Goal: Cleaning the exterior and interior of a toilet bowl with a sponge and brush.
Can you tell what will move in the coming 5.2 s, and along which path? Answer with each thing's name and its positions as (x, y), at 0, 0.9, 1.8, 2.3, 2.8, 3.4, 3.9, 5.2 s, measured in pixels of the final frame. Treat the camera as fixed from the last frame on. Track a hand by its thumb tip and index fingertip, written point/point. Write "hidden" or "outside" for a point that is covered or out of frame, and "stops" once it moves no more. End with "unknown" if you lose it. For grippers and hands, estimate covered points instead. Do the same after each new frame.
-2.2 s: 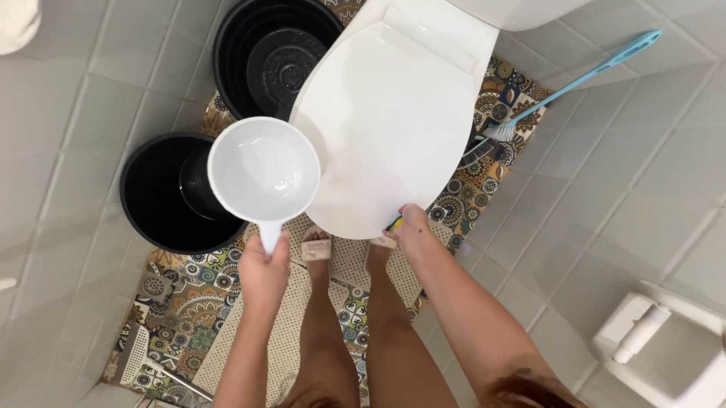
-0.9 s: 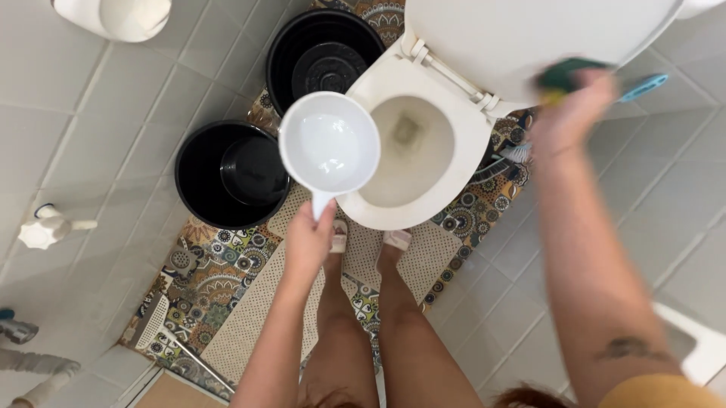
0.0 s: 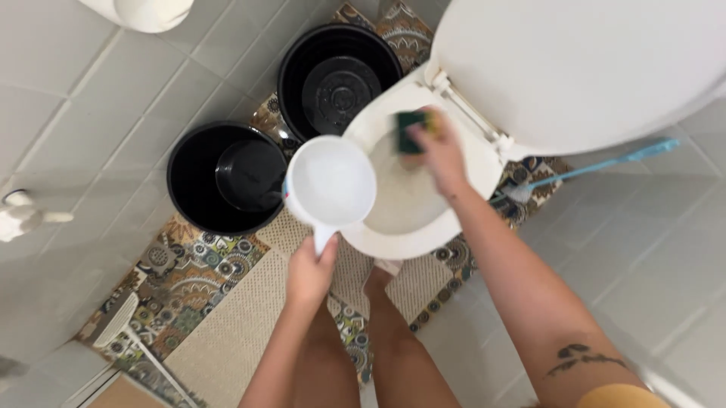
white plastic water dipper: (330, 182) (286, 195) (272, 188) (271, 189) (270, 201) (275, 203) (279, 203) (302, 200)
yellow and green sponge: (413, 130) (382, 147) (365, 123) (335, 217) (332, 226) (314, 238) (339, 182) (357, 232)
left hand: (334, 241)/(325, 251) (290, 246)/(284, 255) (276, 240)/(276, 250) (273, 243)/(270, 250) (268, 251)/(265, 262) (276, 255)/(271, 267) (277, 256)/(275, 267) (296, 254)/(291, 263)
right hand: (408, 134)/(413, 114) (382, 161)/(381, 141) (359, 138)/(367, 121) (340, 243)/(330, 225) (335, 247)/(327, 242) (322, 240)/(319, 231) (331, 192)/(353, 172) (360, 241)/(369, 221)

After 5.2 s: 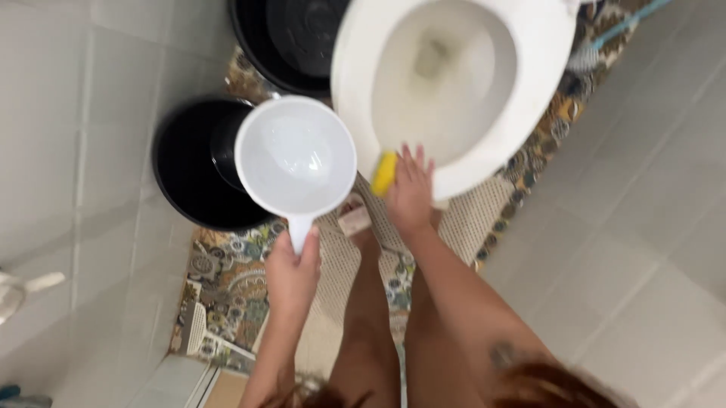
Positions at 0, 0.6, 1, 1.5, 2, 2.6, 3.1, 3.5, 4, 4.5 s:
white plastic water dipper: (296, 156) (333, 142) (347, 116) (350, 95) (337, 98) (325, 89) (366, 67) (444, 47) (399, 53) outside
yellow and green sponge: (386, 172) (517, 85) (560, 38) outside outside outside outside (420, 49) outside outside
left hand: (315, 228)/(313, 241) (346, 215)/(342, 230) (363, 195)/(359, 209) (369, 172)/(364, 186) (356, 175)/(352, 189) (350, 162)/(347, 179) (381, 146)/(372, 163) (452, 140)/(428, 152) (413, 142)/(396, 146) (354, 82)/(336, 104)
right hand: (393, 181)/(397, 153) (509, 110)/(526, 69) (550, 65)/(577, 17) (491, 8)/outside outside outside outside (421, 78)/(416, 43) outside outside

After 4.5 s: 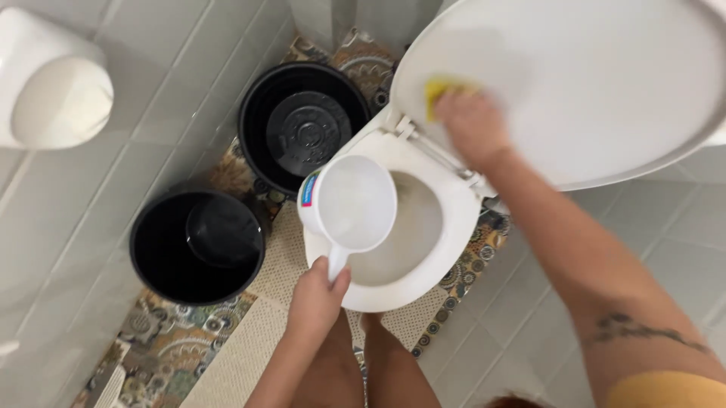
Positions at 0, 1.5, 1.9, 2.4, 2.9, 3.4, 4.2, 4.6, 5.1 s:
white plastic water dipper: (349, 204) (347, 206) (365, 214) (349, 200) (340, 188) (353, 196) (393, 216) (403, 222) (411, 236)
yellow and green sponge: (442, 95) (450, 180) (430, 178) (465, 225) (418, 192) (440, 223) (464, 218) (467, 220) (470, 222)
left hand: (346, 271)/(330, 277) (331, 268)/(317, 272) (341, 275)/(325, 279) (333, 259)/(322, 262) (325, 251)/(316, 257) (339, 261)/(329, 266) (372, 274)/(357, 276) (383, 282)/(368, 282) (393, 295)/(377, 296)
right hand: (455, 118)/(447, 100) (412, 185)/(429, 174) (420, 191)/(439, 194) (454, 229)/(474, 218) (423, 201)/(421, 186) (436, 234)/(448, 221) (471, 217)/(473, 212) (481, 216)/(481, 208) (482, 217)/(482, 212)

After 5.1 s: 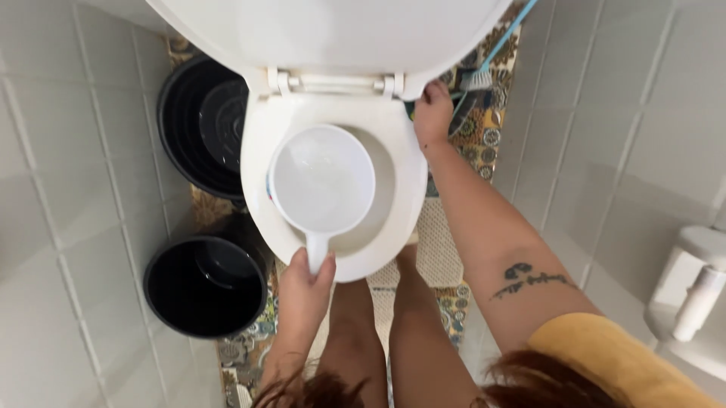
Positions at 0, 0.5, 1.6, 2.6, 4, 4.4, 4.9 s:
white plastic water dipper: (322, 181) (316, 186) (174, 222) (149, 228) (174, 267) (194, 294) (250, 321)
yellow and green sponge: (412, 109) (406, 107) (272, 135) (266, 140) (283, 156) (274, 168) (303, 224)
left hand: (332, 254)/(323, 260) (328, 259)/(322, 265) (212, 288)/(217, 297) (202, 285)/(205, 287) (224, 316)/(232, 323) (255, 337)/(261, 338) (300, 362)/(303, 361)
right hand: (420, 94)/(419, 88) (410, 104)/(411, 100) (262, 148)/(254, 133) (249, 154)/(249, 147) (282, 178)/(259, 159) (277, 202)/(257, 172) (315, 248)/(287, 236)

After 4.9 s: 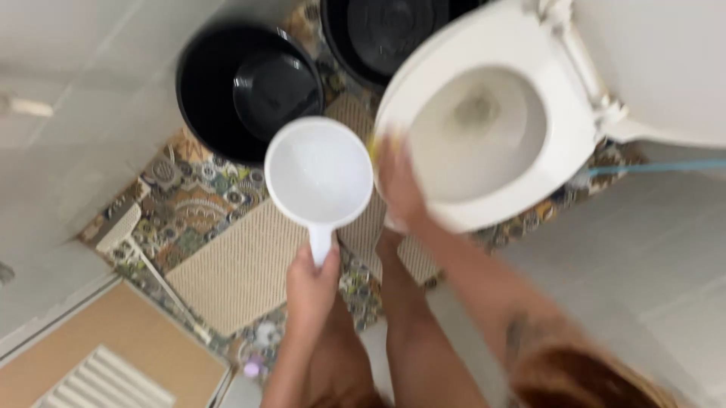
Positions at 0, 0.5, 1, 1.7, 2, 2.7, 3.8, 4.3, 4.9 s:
white plastic water dipper: (319, 172) (317, 188) (323, 200) (329, 201) (335, 199) (383, 211) (528, 223) (496, 205) (460, 184)
yellow and green sponge: (378, 147) (364, 147) (379, 162) (482, 127) stops
mint green scrub brush: hidden hidden hidden hidden hidden hidden (505, 188) (505, 188) (491, 228)
left hand: (333, 251)/(328, 252) (326, 264)/(320, 266) (325, 270)/(319, 266) (329, 276)/(324, 274) (334, 277)/(331, 276) (367, 277)/(363, 283) (516, 263)/(495, 267) unknown
right hand: (390, 175)/(387, 141) (374, 169)/(367, 141) (379, 171)/(384, 138) (437, 196)/(438, 184) (458, 206)/(457, 197) (443, 215)/(436, 206) (568, 251)/(561, 243) (511, 197)/(506, 191) (539, 236)/(534, 241)

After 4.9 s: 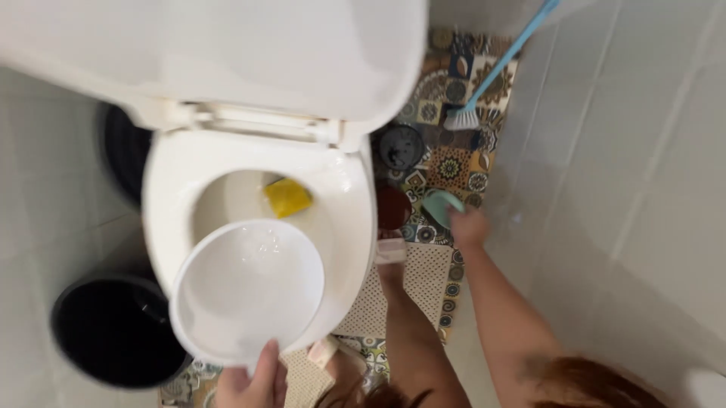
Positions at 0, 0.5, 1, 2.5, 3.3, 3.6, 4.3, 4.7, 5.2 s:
white plastic water dipper: (247, 294) (214, 338) outside (120, 357) (116, 373) (123, 376) (136, 360) (152, 358) (177, 312)
mint green scrub brush: (442, 207) (362, 236) (292, 266) (226, 194) (257, 188) (241, 192) (293, 68) (286, 73) (280, 68)
left hand: (275, 343)/(268, 334) outside/(209, 395) outside (164, 370)/(175, 360) (153, 393)/(162, 381) (160, 389)/(165, 377) (176, 384)/(184, 373) (185, 383)/(195, 370) (205, 357)/(219, 347)
right hand: (451, 206)/(457, 209) (336, 285)/(336, 267) (251, 335)/(241, 316) (165, 290)/(152, 256) (195, 251)/(179, 221) (179, 239)/(143, 198) (232, 146)/(184, 105) (218, 142)/(172, 94) (204, 140)/(159, 93)

